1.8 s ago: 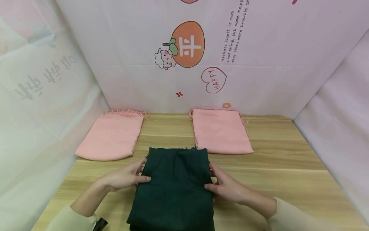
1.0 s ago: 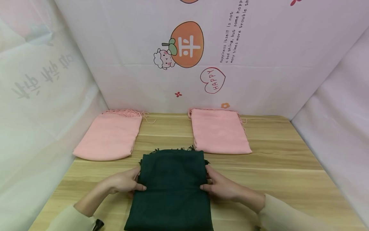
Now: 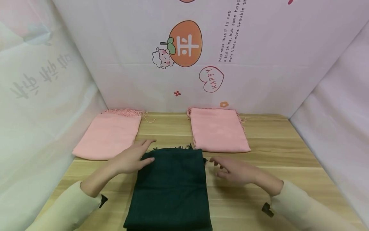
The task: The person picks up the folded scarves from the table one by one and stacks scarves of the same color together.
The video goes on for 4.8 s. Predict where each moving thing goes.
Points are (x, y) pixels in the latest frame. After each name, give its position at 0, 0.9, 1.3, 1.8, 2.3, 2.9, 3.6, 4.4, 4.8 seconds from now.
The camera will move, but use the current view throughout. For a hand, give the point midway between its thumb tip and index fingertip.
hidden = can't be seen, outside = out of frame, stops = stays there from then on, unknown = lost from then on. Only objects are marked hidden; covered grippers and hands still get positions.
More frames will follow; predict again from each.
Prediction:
left hand: (159, 149) (177, 126) (183, 120) (190, 117) (198, 114) (202, 118) (199, 121) (202, 124) (205, 127)
right hand: (215, 167) (228, 140) (235, 132) (238, 127) (240, 124) (241, 123) (240, 126) stops

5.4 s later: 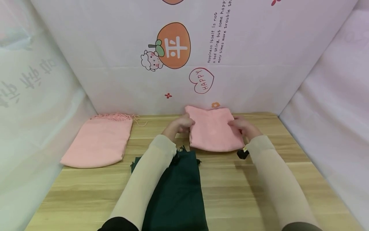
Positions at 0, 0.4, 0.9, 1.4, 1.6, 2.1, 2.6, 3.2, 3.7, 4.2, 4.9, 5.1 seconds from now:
pink folded scarf: (213, 128) (215, 126) (216, 125) (217, 126) (219, 126) (221, 127) (223, 131) (225, 138) (229, 147) (236, 159) (240, 176) (241, 180)
left hand: (197, 120) (200, 117) (200, 117) (201, 116) (202, 117) (205, 119) (207, 120) (206, 125) (210, 135) (216, 146) (219, 164) (220, 168)
right hand: (233, 120) (235, 118) (236, 116) (236, 113) (237, 112) (239, 110) (242, 115) (244, 123) (249, 134) (257, 143) (262, 157) (263, 161)

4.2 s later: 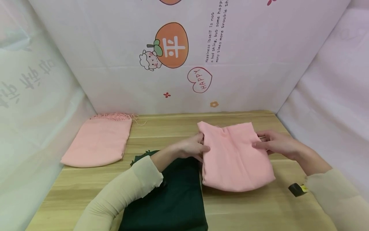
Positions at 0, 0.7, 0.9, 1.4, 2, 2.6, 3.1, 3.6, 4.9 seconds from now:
pink folded scarf: (234, 157) (239, 173) (240, 177) (243, 182) (241, 182) (237, 182) (222, 181) stops
left hand: (214, 144) (218, 162) (218, 166) (219, 172) (215, 173) (206, 165) (183, 150) (172, 145) (142, 135)
right hand: (254, 141) (260, 155) (260, 159) (262, 168) (265, 174) (269, 176) (266, 160) (250, 143) (203, 132)

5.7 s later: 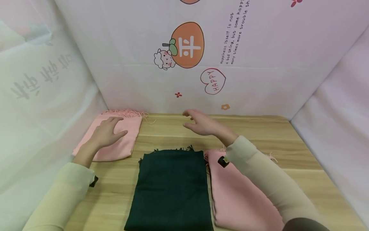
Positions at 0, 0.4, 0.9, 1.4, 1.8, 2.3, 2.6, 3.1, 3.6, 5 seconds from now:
pink folded scarf: (118, 142) (118, 142) (118, 142) (118, 142) (118, 142) (112, 136) (113, 136) (120, 138) (125, 141) (130, 139)
left hand: (128, 125) (119, 123) (111, 123) (108, 124) (106, 124) (104, 130) (103, 133) (111, 134) (114, 133) (117, 130)
right hand: (186, 119) (175, 114) (165, 113) (158, 116) (153, 118) (149, 124) (148, 128) (145, 134) (145, 137) (150, 136)

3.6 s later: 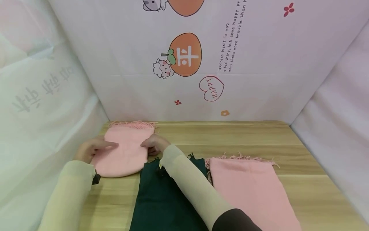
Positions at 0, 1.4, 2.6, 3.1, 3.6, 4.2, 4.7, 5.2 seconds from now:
pink folded scarf: (125, 150) (129, 148) (130, 135) (139, 131) (151, 126) (166, 126) (178, 126) (184, 128)
left hand: (115, 141) (118, 138) (118, 122) (124, 118) (136, 115) (150, 113) (161, 112) (168, 112)
right hand: (146, 145) (150, 143) (156, 124) (161, 119) (173, 114) (188, 113) (199, 114) (205, 115)

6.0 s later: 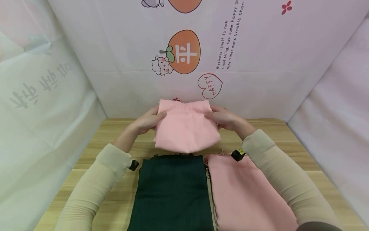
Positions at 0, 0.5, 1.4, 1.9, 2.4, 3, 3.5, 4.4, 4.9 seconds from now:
pink folded scarf: (186, 126) (190, 128) (199, 130) (203, 132) (210, 133) (217, 138) (226, 143) (242, 158) (251, 170)
left hand: (172, 110) (177, 112) (185, 113) (189, 114) (194, 115) (199, 120) (207, 126) (221, 138) (226, 151)
right hand: (206, 114) (209, 115) (218, 116) (222, 118) (229, 119) (236, 124) (243, 128) (261, 144) (273, 157)

